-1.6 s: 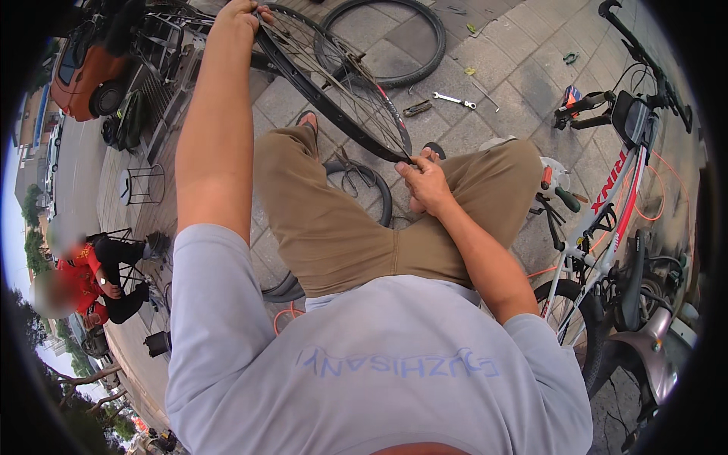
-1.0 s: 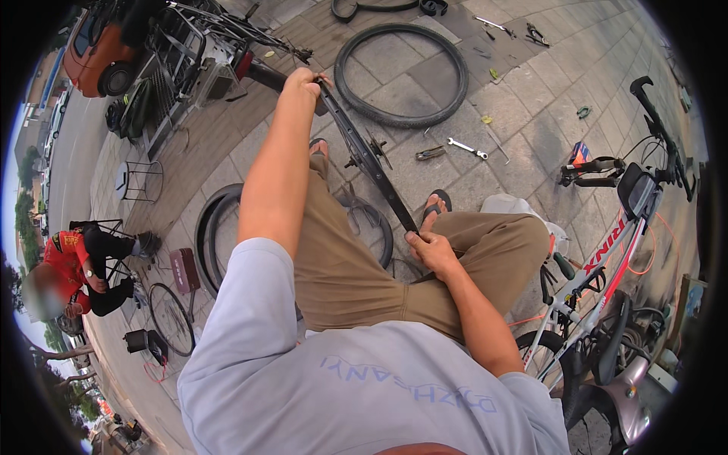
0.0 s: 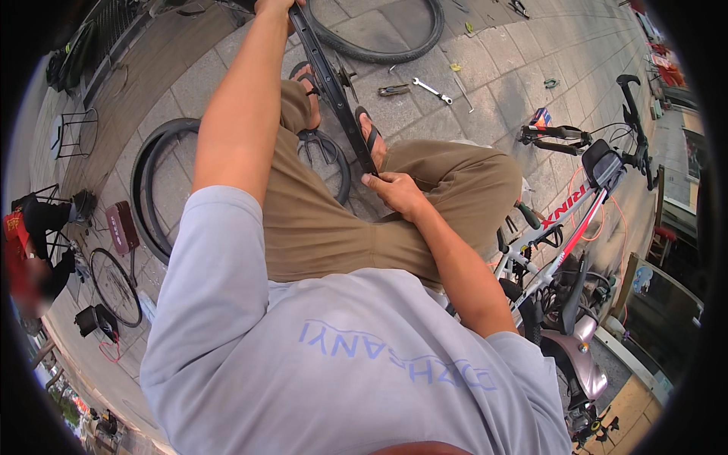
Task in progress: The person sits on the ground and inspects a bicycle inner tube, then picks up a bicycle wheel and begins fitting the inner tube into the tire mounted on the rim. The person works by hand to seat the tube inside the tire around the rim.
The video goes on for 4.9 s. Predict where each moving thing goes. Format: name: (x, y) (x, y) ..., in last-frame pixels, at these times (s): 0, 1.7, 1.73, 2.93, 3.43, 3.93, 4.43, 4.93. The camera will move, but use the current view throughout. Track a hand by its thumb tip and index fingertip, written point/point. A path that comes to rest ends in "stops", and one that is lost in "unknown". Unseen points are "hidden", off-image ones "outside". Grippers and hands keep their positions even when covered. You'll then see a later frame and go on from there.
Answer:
black spoked bicycle wheel with rim strip: (337, 86) (336, 89) (335, 89) (337, 95) (338, 95) (342, 98) stops
left hand: outside/(288, 1) outside/(309, 2) outside/(310, 1) outside outside (332, 73)/(326, 54) (331, 85)/(327, 61) (336, 88)/(330, 62)
right hand: (363, 181)/(372, 192) (346, 162)/(351, 183) (344, 156)/(350, 178) (335, 102)/(353, 96) (361, 148)/(369, 145) (351, 130)/(355, 133) (345, 135)/(349, 142) (347, 136)/(350, 140)

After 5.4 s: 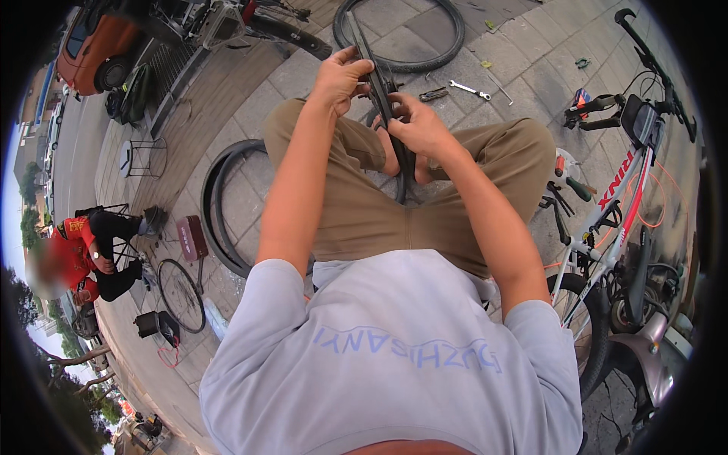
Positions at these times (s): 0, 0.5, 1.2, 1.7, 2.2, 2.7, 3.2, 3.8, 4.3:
black spoked bicycle wheel with rim strip: (380, 93) (378, 77) (385, 84) (382, 75) (380, 72) (377, 67) (389, 92) (386, 87) (388, 84)
left hand: (373, 64)/(359, 49) (368, 41)/(359, 40) (361, 31)/(362, 33) (375, 39)/(369, 38) (375, 32)/(367, 30) (362, 19)/(356, 21) (382, 56)/(381, 63) (385, 55)/(372, 44) (392, 60)/(378, 39)
right hand: (392, 123)/(390, 104) (397, 109)/(393, 99) (405, 115)/(402, 103) (401, 95)/(407, 97) (393, 65)/(402, 67) (403, 123)/(413, 101) (389, 99)/(404, 99) (403, 108)/(404, 109) (400, 91)/(406, 100)

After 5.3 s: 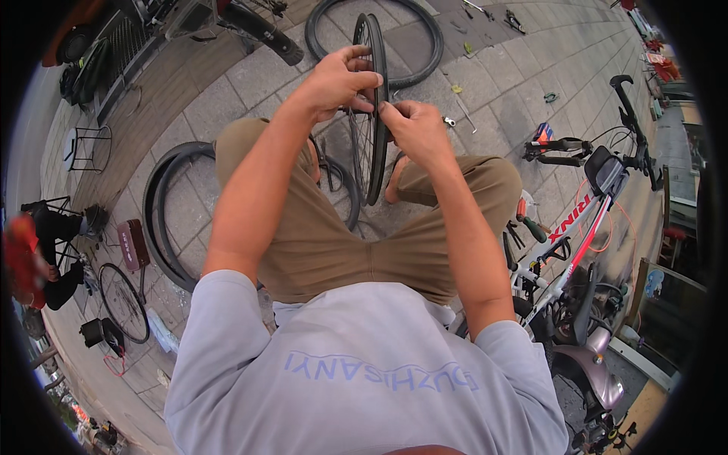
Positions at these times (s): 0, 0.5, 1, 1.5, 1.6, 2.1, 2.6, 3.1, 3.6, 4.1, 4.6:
black spoked bicycle wheel with rim strip: (370, 108) (370, 105) (364, 123) (369, 124) (371, 124) (374, 124) (372, 111) (372, 122) (370, 112) (375, 105) (363, 91)
left hand: (381, 79)/(366, 55) (382, 63)/(371, 66) (377, 73)/(373, 79) (380, 87)/(377, 92) (382, 92)/(380, 96) (389, 88)/(385, 91) (364, 43)/(360, 47) (372, 94)/(373, 90) (381, 86)/(371, 63) (379, 69)/(367, 51) (354, 56)/(345, 41)
right hand: (383, 111)/(388, 120) (372, 140)/(375, 137) (379, 114)/(374, 123) (392, 104)/(389, 105) (393, 80)/(393, 86) (379, 66)/(384, 77) (392, 164)/(406, 139) (378, 63)/(379, 69) (390, 55)/(386, 64) (378, 125)/(377, 131) (366, 108)/(367, 112)

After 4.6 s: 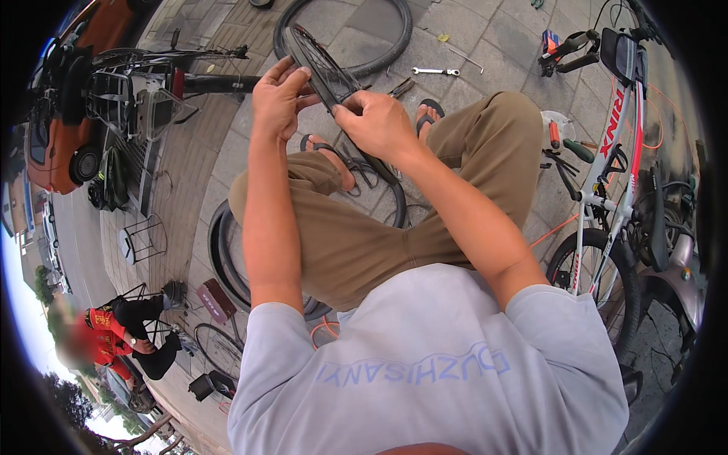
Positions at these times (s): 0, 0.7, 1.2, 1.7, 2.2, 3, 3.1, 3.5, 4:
black spoked bicycle wheel with rim strip: (336, 94) (330, 92) (341, 94) (358, 115) (350, 129) (354, 125) (355, 125) (350, 106) (357, 116)
left hand: (308, 70)/(298, 59) (307, 70)/(301, 61) (302, 55)/(301, 54) (326, 62)/(330, 61) (333, 73)/(340, 82) (336, 72)/(342, 79) (336, 69)/(341, 75) (314, 63)/(315, 67) (321, 69)/(328, 71)
right hand: (342, 110)/(351, 111) (335, 97)/(346, 106) (374, 122)/(379, 112) (356, 108)/(362, 100) (350, 120)/(358, 116) (354, 127)/(364, 113) (360, 135)/(371, 103) (384, 159)/(393, 137) (362, 137)/(373, 102)

